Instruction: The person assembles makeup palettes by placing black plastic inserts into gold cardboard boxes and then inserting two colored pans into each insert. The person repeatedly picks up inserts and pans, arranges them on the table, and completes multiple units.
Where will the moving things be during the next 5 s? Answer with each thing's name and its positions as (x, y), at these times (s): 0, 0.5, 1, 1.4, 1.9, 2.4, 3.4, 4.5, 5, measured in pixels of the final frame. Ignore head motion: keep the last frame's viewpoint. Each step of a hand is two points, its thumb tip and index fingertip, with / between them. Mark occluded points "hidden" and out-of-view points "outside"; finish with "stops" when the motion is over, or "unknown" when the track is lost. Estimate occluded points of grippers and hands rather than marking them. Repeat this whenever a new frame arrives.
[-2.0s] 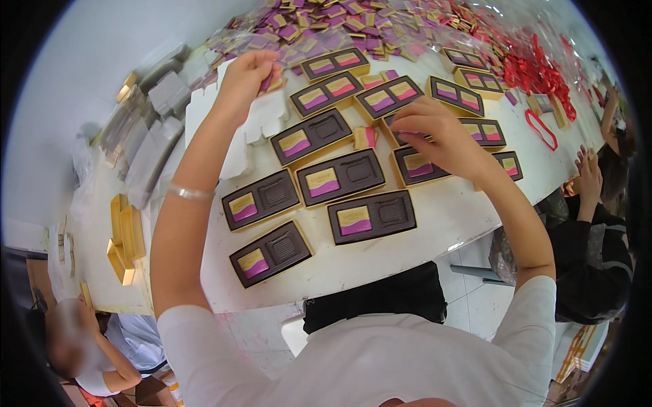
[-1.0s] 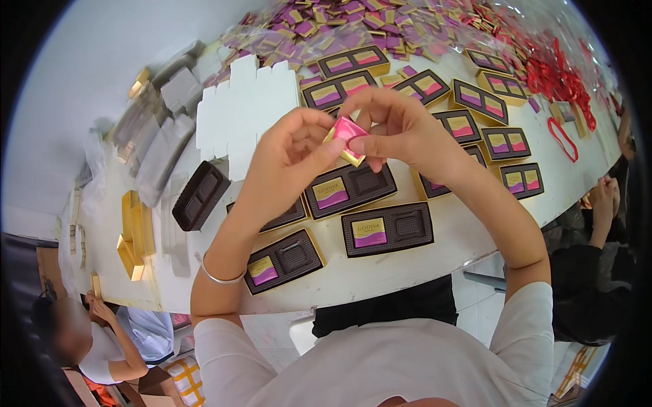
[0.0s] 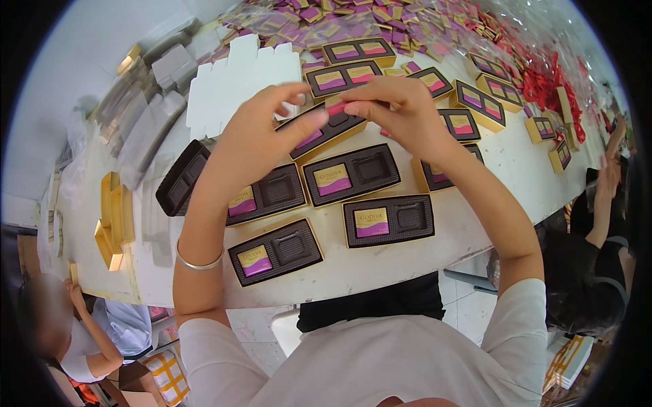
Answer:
pink and gold pan: (392, 133) (392, 133) (389, 131) (368, 169) (367, 172) (376, 166) (369, 169) stops
pink and gold pan: hidden hidden hidden hidden hidden hidden hidden (321, 87) (466, 189)
bunch of pink and gold pans: hidden hidden hidden hidden hidden hidden hidden (299, 128) (271, 118)
left hand: (320, 123)/(309, 97) (315, 149)/(307, 111) (324, 156)/(322, 111) (332, 200)/(336, 149) (331, 203)/(338, 152) (329, 208)/(335, 155) (277, 130)/(282, 128) (282, 92)/(321, 83) (267, 86)/(289, 97)
right hand: (348, 120)/(337, 103) (341, 122)/(343, 115) (391, 134)/(388, 121) (392, 185)/(367, 178) (374, 183)/(375, 183) (464, 32)/(460, 21) (493, 33)/(492, 29) (327, 89)/(313, 44) (466, 192)/(467, 167)

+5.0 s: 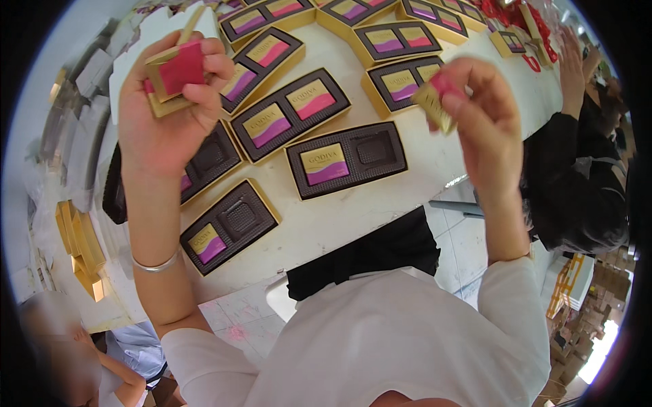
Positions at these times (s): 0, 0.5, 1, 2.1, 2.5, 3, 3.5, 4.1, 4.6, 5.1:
gold box with black insert: (346, 160) (346, 160) (351, 160) hidden hidden (397, 100) stops
pink and gold pan: (438, 102) (383, 151) (378, 151) hidden hidden (420, 97) stops
pink and gold pan: hidden hidden hidden (225, 109) (213, 52) (214, 164) (210, 159) stops
pink and gold pan: hidden hidden hidden hidden hidden hidden hidden (232, 65) (248, 203) (245, 216)
bunch of pink and gold pans: (175, 73) (152, 106) (122, 112) (160, 152) (158, 128) (44, 158) (52, 146) (161, 156) (99, 150) (84, 163)
left hand: (165, 41)/(188, 41) (146, 47)/(168, 45) (110, 54)/(128, 46) (211, 70)/(217, 95) (184, 40)/(198, 63) unknown
right hand: (440, 99)/(434, 68) (395, 174)/(391, 148) (370, 169)/(375, 142) (262, 92)/(215, 80) (220, 80)/(198, 41) (225, 172)/(208, 166) (217, 156)/(207, 147) (235, 66)/(227, 47) (242, 179)/(215, 172) (260, 225)/(262, 220)

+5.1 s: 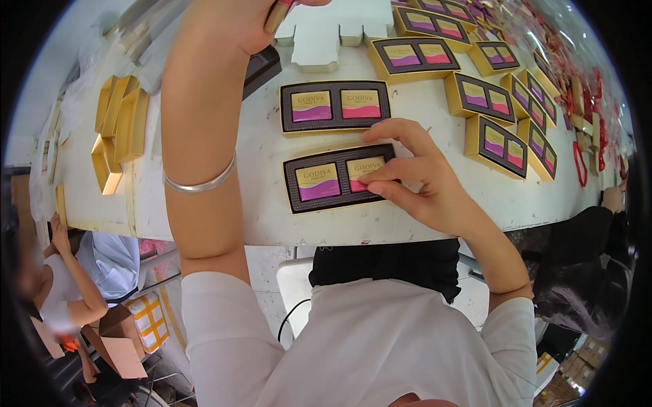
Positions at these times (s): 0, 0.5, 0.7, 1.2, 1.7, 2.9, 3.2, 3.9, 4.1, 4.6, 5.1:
gold box with black insert: (415, 57) (415, 57) (415, 57) (415, 57) (485, 77) (482, 61) stops
gold box with black insert: (483, 99) (483, 99) (483, 99) (483, 99) (508, 116) (518, 90) stops
gold box with black insert: (500, 147) (500, 147) (500, 147) (500, 147) (519, 156) (539, 123) stops
gold box with black insert: (335, 106) (336, 105) (344, 128) (543, 191) (581, 143) hidden hidden hidden hidden hidden hidden
gold box with black insert: (341, 177) (317, 183) (328, 190) (523, 225) (572, 155) hidden hidden hidden hidden hidden hidden
pink and gold pan: (434, 54) (434, 54) (434, 54) (434, 54) (499, 79) hidden hidden hidden hidden hidden hidden
pink and gold pan: (498, 102) (498, 102) (498, 102) (498, 102) (521, 120) hidden hidden hidden hidden hidden hidden
pink and gold pan: (515, 154) (515, 154) (515, 154) (515, 154) (538, 158) hidden hidden hidden hidden hidden hidden
bunch of pink and gold pans: (278, 13) outside outside (368, 54) (408, 86) (322, 106) (340, 101) hidden hidden hidden (480, 100)
open gold cardboard box: hidden hidden hidden hidden hidden (121, 135) (121, 135) (121, 135) (130, 132) (127, 145) (340, 139)
open gold cardboard box: hidden hidden hidden hidden hidden (90, 180) (90, 180) (90, 180) (106, 179) (106, 193) (310, 230)
open gold cardboard box: hidden hidden hidden hidden hidden (117, 103) (117, 103) (117, 103) (122, 98) (119, 115) (188, 180)
right hand: (373, 189)/(381, 185) (312, 221)/(303, 158) (315, 225)/(298, 160) (503, 237)/(522, 193) (539, 159)/(557, 123) (315, 190)/(273, 131) (332, 113)/(315, 89) (439, 13)/(433, 4) (451, 56)/(443, 40) (462, 109)/(456, 84) (477, 153)/(476, 97)

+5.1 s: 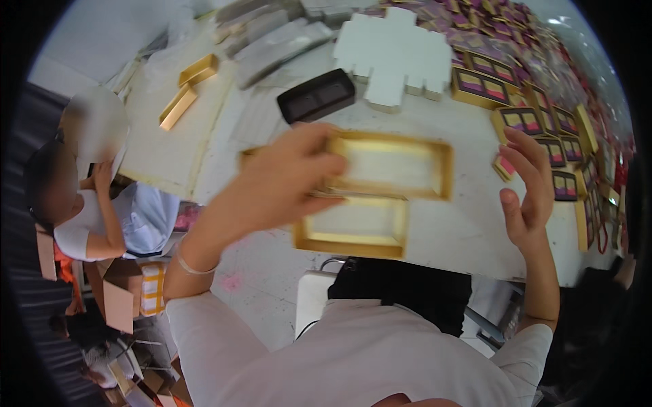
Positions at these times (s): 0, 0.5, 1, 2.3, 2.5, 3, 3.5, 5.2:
open gold cardboard box: (389, 166) (534, 188) stops
open gold cardboard box: (350, 225) (500, 219) stops
open gold cardboard box: (267, 163) (481, 147) stops
open gold cardboard box: (199, 70) (199, 70) (200, 67) (422, 169) stops
open gold cardboard box: (177, 107) (177, 107) (182, 90) (402, 208) stops
black plastic insert: hidden hidden hidden hidden hidden (309, 90) (407, 92) (424, 169)
stack of black plastic inserts: (317, 98) (317, 98) (317, 98) (317, 98) (317, 98) (310, 92) (397, 95) (320, 95)
left hand: (330, 194)/(330, 167) (381, 116)/(373, 85) (211, 87)/(201, 72) (458, 306)/(470, 268) outside (264, 212)/(310, 177) (384, 101)/(400, 69) (384, 176)/(409, 142)
right hand: (491, 197)/(499, 152) (498, 232)/(505, 189) (511, 214)/(517, 186) (499, 222)/(506, 190) (451, 160)/(443, 132) (348, 98)/(346, 98) (441, 103)/(435, 76) (461, 211)/(450, 179)

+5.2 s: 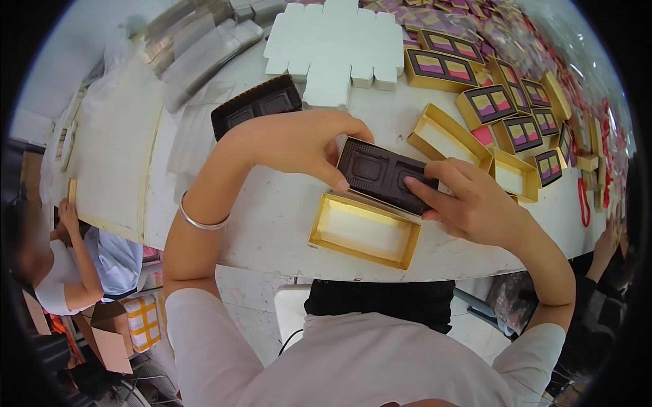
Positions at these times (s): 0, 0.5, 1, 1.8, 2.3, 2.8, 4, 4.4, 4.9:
open gold cardboard box: (385, 181) (381, 169) (383, 167) (378, 160) stops
black plastic insert: (387, 176) (381, 164) (384, 162) (379, 156) stops
black plastic insert: hidden hidden hidden hidden (263, 103) (382, 270) (369, 224) stops
stack of black plastic inserts: (256, 107) (256, 107) (256, 107) (256, 107) (265, 114) (268, 131) stops
left hand: (341, 190)/(366, 144) (340, 181)/(362, 134) (336, 178)/(365, 132) (321, 138)/(321, 88) (252, 126)/(239, 123) (358, 256)/(371, 249) (341, 248)/(351, 182) (296, 185)/(283, 126) (229, 125)/(217, 120)
right hand: (435, 216)/(418, 183) (424, 199)/(413, 173) (439, 201)/(408, 185) (433, 205)/(423, 161) (413, 212)/(399, 177) (421, 269)/(421, 266) (417, 257)/(413, 239) (420, 283)/(421, 237) (486, 207)/(500, 172)

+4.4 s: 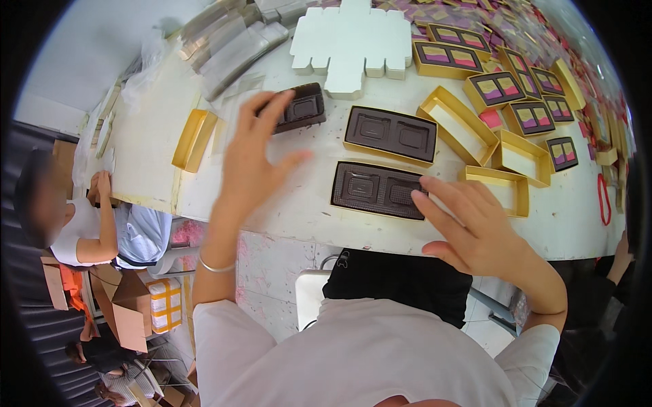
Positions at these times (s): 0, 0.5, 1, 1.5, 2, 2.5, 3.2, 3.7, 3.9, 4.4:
open gold cardboard box: (496, 190) (496, 190) (496, 190) (496, 190) (496, 190) (496, 190) (496, 190) (496, 190) (493, 199) (485, 218)
open gold cardboard box: (457, 125) (457, 125) (457, 125) (445, 116) (444, 116) (437, 109) stops
black plastic insert: hidden (259, 83) (506, 128) (445, 108) (448, 111) (440, 105) stops
black plastic insert: hidden hidden hidden hidden hidden hidden (282, 113) (342, 95) (481, 228) (503, 203)
left hand: (312, 156)/(300, 105) (255, 105)/(246, 101) (465, 92)/(459, 79) (420, 120)/(430, 80) (420, 119)/(425, 81) (389, 76)/(366, 33) (275, 136)/(271, 128) (304, 100)/(316, 99) (493, 187)/(478, 188) (451, 219)/(476, 165)
right hand: (424, 252)/(423, 202) (489, 177)/(495, 137) (519, 168)/(521, 129) (482, 142)/(470, 111) (489, 136)/(471, 118) (493, 130)/(486, 104) (424, 178)/(416, 151) (491, 195)/(506, 162) (508, 234)/(514, 213) (511, 229)/(516, 197)

